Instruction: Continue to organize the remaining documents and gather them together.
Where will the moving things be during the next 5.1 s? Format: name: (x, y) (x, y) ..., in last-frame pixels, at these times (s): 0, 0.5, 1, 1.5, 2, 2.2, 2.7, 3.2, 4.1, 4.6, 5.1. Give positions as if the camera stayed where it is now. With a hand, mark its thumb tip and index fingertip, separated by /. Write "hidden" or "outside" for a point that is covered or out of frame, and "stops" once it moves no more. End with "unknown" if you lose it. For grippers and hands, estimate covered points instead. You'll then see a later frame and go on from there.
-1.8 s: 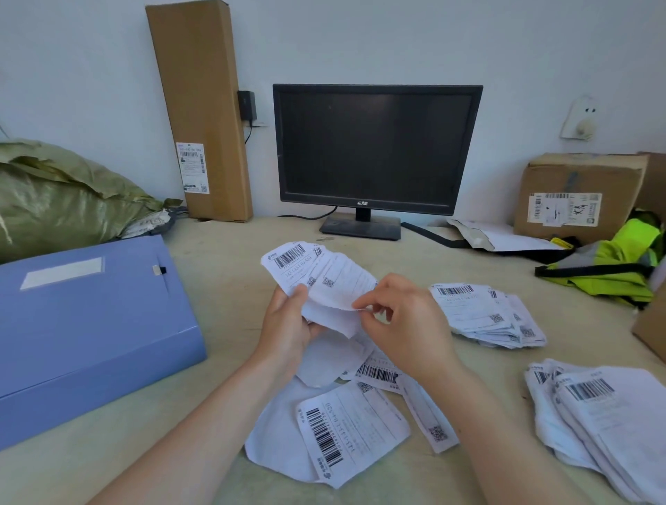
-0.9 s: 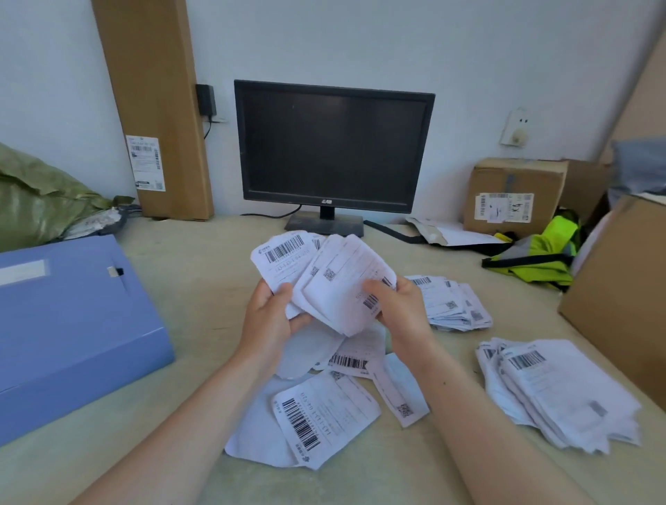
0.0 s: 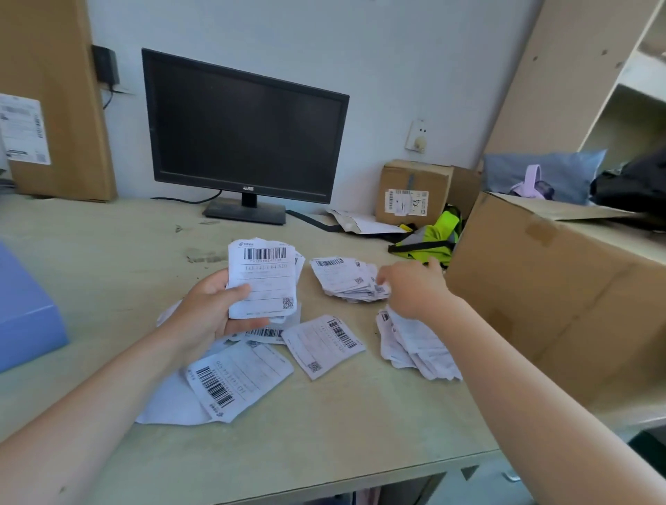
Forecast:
handful of small shipping labels: (262, 278) (241, 275) (226, 264) (225, 271) (224, 263) (229, 264) (196, 262) (185, 250) (238, 256) (200, 242) (219, 258)
white barcode shipping label: (323, 346) (317, 333) (243, 270) (226, 271) hidden hidden hidden hidden hidden hidden hidden
white barcode shipping label: (239, 378) (239, 378) (239, 378) (253, 383) (254, 277) (240, 270) (201, 264) hidden hidden hidden hidden
white barcode shipping label: (215, 316) (215, 316) (215, 316) (215, 316) (215, 316) (215, 316) (209, 312) (239, 256) (261, 267) (239, 259) (219, 253)
left hand: (250, 287)/(265, 274) (226, 283)/(238, 269) (221, 281)/(232, 272) (202, 283)/(217, 269) (213, 257)/(232, 264) (212, 277)/(221, 265) (177, 280)/(191, 264) (172, 269)/(183, 254) (232, 283)/(235, 267) (192, 261)/(207, 251) (207, 278)/(217, 258)
right hand: (397, 290)/(379, 284) (327, 306)/(315, 312) (265, 261)/(257, 213) (233, 386)/(211, 362) (265, 273)/(262, 270) (272, 261)/(272, 267) (229, 332)/(215, 312) (264, 263)/(269, 288) (277, 250)/(281, 250) (278, 265)/(276, 270) (263, 281)/(281, 280)

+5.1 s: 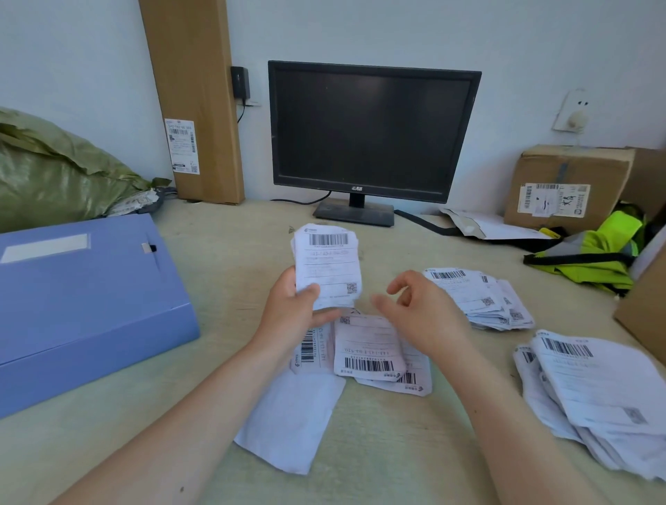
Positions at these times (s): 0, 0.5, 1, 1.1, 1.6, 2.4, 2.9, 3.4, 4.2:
handful of small shipping labels: (327, 266) (329, 276) (320, 269) (318, 266) (345, 275) (350, 271) (298, 262) (289, 254) (341, 276)
white barcode shipping label: (367, 348) (367, 366) (370, 332) (371, 303) (413, 257) (362, 269) (299, 267) (289, 259) hidden
white barcode shipping label: (410, 372) (410, 372) (410, 372) (374, 351) (374, 265) hidden hidden hidden hidden
white barcode shipping label: (313, 349) (313, 349) (313, 349) (313, 349) (313, 349) (313, 349) (327, 344) (357, 311) (361, 284)
left hand: (314, 286)/(324, 266) (314, 295)/(325, 277) (306, 292)/(319, 273) (306, 290)/(319, 269) (344, 298)/(354, 272) (339, 285)/(351, 278) (296, 275)/(306, 263) (287, 271)/(293, 255) (357, 283)/(363, 269)
right hand: (371, 294)/(390, 295) (346, 348)/(353, 290) (367, 317)/(375, 321) (377, 289)/(382, 292) (406, 276)/(412, 265) (376, 275)/(382, 249) (339, 339)/(348, 283) (373, 287)/(378, 296) (377, 274)/(388, 293)

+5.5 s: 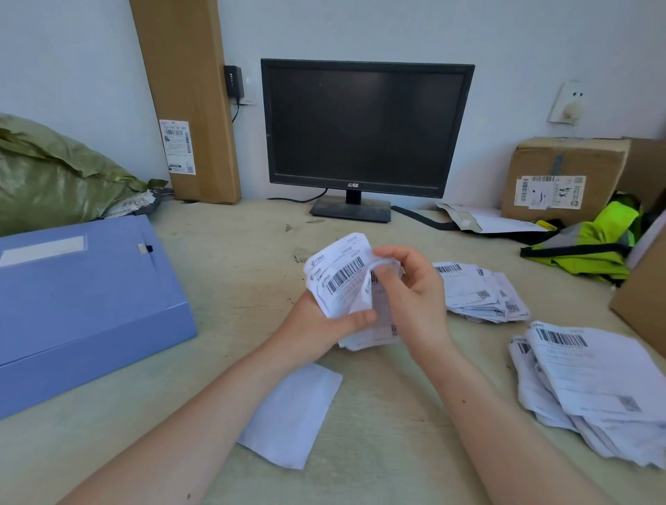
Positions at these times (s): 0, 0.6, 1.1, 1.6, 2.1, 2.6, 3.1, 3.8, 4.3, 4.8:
handful of small shipping labels: (352, 289) (360, 314) (345, 286) (309, 270) (309, 269) (312, 271) (318, 280) (351, 282) (458, 260) (468, 276)
white shipping label with blank back: (292, 414) (292, 414) (292, 414) (284, 410) (300, 398) (299, 400) (363, 262) (353, 281) (457, 261) hidden
left hand: (375, 311)/(370, 274) (375, 317)/(342, 270) (338, 286)/(340, 275) (298, 271)/(305, 260) (299, 270)/(304, 260) (301, 273)/(306, 263) (303, 279)/(313, 272) (332, 278)/(340, 270) (441, 263)/(429, 251) (435, 240)/(409, 237)
right hand: (381, 268)/(373, 255) (376, 263)/(375, 237) (381, 257)/(382, 248) (290, 398)/(309, 355) (312, 386)/(305, 336) (319, 390)/(317, 369) (377, 269)/(378, 267) (410, 255)/(383, 250) (512, 246)/(510, 228) (526, 250)/(525, 230)

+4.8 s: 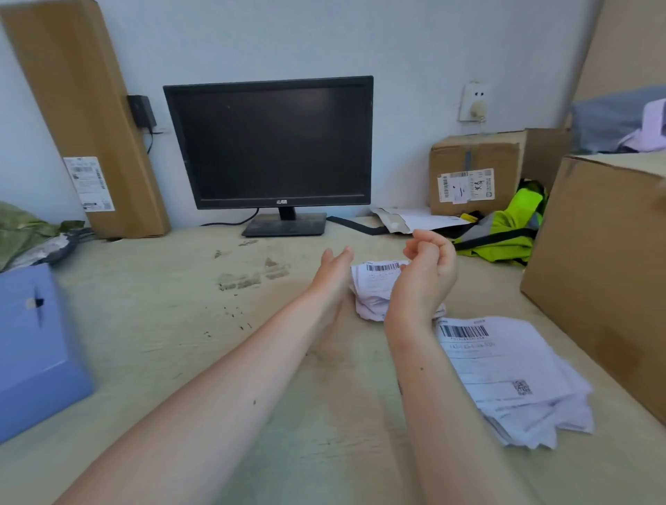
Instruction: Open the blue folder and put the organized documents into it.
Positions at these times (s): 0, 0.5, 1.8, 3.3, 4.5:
blue file box folder: (33, 349) (33, 349) (171, 327) (169, 335) (169, 335)
stack of large shipping labels: (510, 377) (510, 377) (510, 377) (454, 360) (385, 331)
left hand: (349, 250)/(330, 249) (165, 286)/(163, 266) (8, 186)/(37, 223) (447, 355)/(419, 319) (390, 297)/(343, 253)
right hand: (422, 251)/(415, 232) (251, 290)/(247, 279) (245, 313)/(254, 320) (476, 347)/(470, 313) (395, 249)/(421, 234)

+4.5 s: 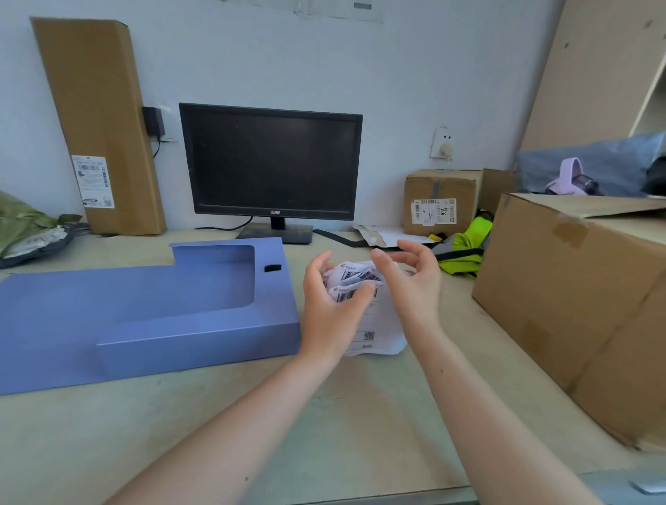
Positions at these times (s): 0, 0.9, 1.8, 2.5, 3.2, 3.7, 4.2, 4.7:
left hand: (372, 284)/(337, 251) (342, 272)/(339, 274) (346, 272)/(349, 276) (344, 273)/(347, 276) (344, 273)/(350, 283) (348, 292)/(354, 282) (339, 268)/(341, 269) (347, 273)/(353, 278)
right hand: (377, 250)/(396, 240) (397, 266)/(386, 274) (389, 276)/(384, 276) (371, 280)/(381, 268) (385, 268)/(387, 284) (389, 267)/(394, 290) (401, 275)/(391, 272) (393, 279)/(386, 280)

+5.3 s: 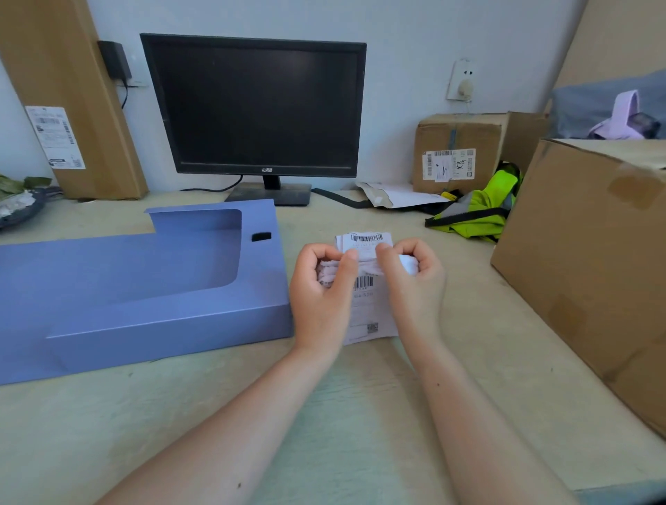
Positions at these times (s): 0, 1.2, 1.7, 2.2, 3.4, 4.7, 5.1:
stack of large shipping labels: (366, 300) (367, 262) (136, 226) (170, 251) (216, 284) stops
stack of small shipping labels: (364, 245) (364, 245) (364, 245) (364, 245) (372, 250) (361, 203) (369, 233)
left hand: (352, 250)/(343, 260) (370, 267)/(350, 229) (112, 207)/(89, 170) (125, 256)/(145, 222) (354, 233)/(366, 235) (342, 235)/(344, 204) (349, 270)/(345, 230)
right hand: (383, 245)/(391, 263) (417, 221)/(416, 256) (167, 187)/(171, 187) (220, 233)/(191, 222) (386, 243)/(416, 243) (383, 238)/(373, 213) (386, 263)/(381, 221)

